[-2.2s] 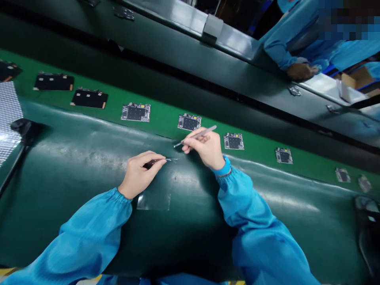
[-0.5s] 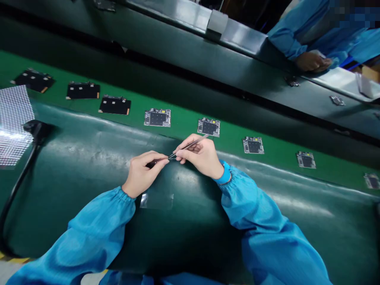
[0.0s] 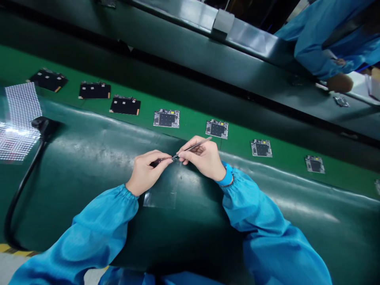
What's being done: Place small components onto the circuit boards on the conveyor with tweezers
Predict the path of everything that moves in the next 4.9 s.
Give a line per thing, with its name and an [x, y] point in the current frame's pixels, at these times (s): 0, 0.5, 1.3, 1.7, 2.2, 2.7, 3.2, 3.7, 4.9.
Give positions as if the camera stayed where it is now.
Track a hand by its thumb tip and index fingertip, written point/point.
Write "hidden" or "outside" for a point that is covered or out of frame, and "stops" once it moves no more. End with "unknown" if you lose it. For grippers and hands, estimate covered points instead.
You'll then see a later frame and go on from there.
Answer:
metal tweezers: [192, 147] [188, 111] [188, 108] [192, 110] [199, 112] [204, 114] [210, 115] [219, 112] [168, 101]
black-backed circuit board: [95, 90] [95, 90] [95, 90] [95, 90] [95, 90] [95, 90] [95, 90] [95, 90] [148, 108]
right hand: [177, 153]/[182, 152] [175, 111]/[182, 113] [177, 109]/[183, 109] [182, 112]/[187, 111] [187, 113]/[192, 113] [192, 116]/[196, 116] [198, 117]/[202, 118] [206, 108]/[203, 109] [161, 113]/[162, 103]

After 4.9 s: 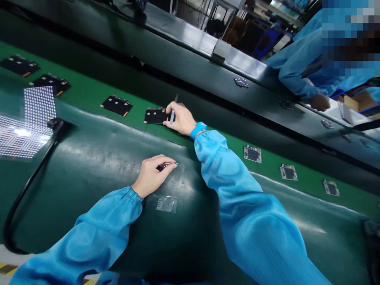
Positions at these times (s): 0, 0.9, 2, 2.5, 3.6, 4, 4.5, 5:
metal tweezers: [174, 111] [198, 154] [196, 155] [223, 131] [229, 136] [232, 137] [201, 150] [195, 154]
black-backed circuit board: [157, 116] [217, 143] stops
right hand: [166, 121]/[168, 112] [186, 159]/[188, 155] [182, 159]/[185, 158] [212, 128]/[216, 129] [218, 133]/[224, 133] [221, 135]/[226, 135] [192, 151]/[197, 150] [182, 160]/[187, 158]

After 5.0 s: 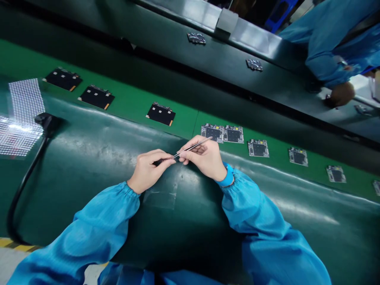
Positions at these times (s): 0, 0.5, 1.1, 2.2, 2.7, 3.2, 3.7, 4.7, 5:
metal tweezers: [193, 146] [234, 124] [236, 127] [246, 133] [253, 146] [217, 134] [190, 106] [195, 132] [195, 149]
right hand: [178, 153]/[184, 151] [222, 121]/[225, 124] [224, 124]/[228, 127] [235, 132]/[238, 133] [245, 138]/[239, 133] [205, 141]/[208, 129] [175, 119]/[180, 105] [181, 132]/[173, 134] [178, 158]/[181, 152]

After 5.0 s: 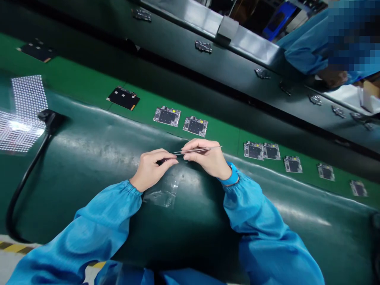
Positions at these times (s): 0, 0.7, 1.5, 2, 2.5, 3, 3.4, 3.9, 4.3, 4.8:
metal tweezers: [198, 150] [193, 148] [198, 145] [224, 122] [231, 124] [235, 128] [239, 129] [248, 132] [198, 145] [193, 148]
right hand: [181, 158]/[184, 152] [177, 155]/[181, 155] [182, 150]/[186, 149] [211, 121]/[216, 122] [219, 121]/[224, 125] [222, 126]/[227, 127] [226, 127]/[231, 129] [236, 128]/[240, 130] [183, 150]/[188, 149] [175, 156]/[180, 155]

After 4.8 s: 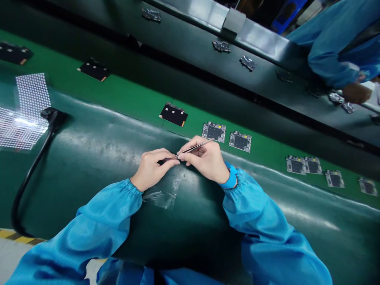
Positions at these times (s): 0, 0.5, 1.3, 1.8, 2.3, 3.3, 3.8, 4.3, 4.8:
metal tweezers: [195, 147] [194, 147] [242, 128] [246, 129] [250, 133] [229, 139] [232, 121] [194, 163] [187, 166]
black-backed circuit board: [173, 115] [173, 115] [173, 115] [173, 115] [173, 115] [219, 129] [217, 122] [235, 134] [235, 134]
right hand: [176, 156]/[182, 154] [175, 156]/[180, 155] [229, 125]/[233, 127] [232, 127]/[236, 130] [238, 131]/[242, 132] [218, 136]/[220, 130] [212, 127]/[220, 114] [182, 163]/[183, 163] [173, 162]/[180, 162]

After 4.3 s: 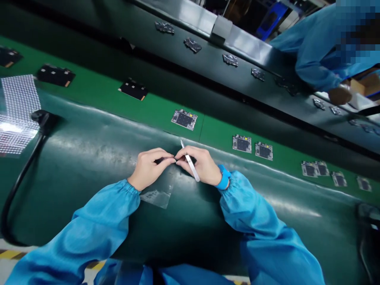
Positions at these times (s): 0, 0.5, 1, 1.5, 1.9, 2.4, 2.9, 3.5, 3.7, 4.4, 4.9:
metal tweezers: [189, 161] [183, 164] [184, 163] [190, 162] [185, 107] [169, 103] [169, 88] [214, 138] [204, 145] [196, 145] [194, 145]
black-backed circuit board: [134, 89] [134, 89] [134, 89] [134, 89] [134, 89] [154, 98] [163, 96] [175, 119] stops
right hand: [178, 162]/[179, 161] [170, 161]/[176, 161] [175, 158]/[177, 162] [179, 158]/[180, 161] [174, 112]/[174, 111] [156, 112]/[165, 102] [158, 104]/[162, 88] [207, 135]/[201, 137] [192, 150]/[192, 146] [183, 150]/[185, 150] [182, 151]/[184, 151]

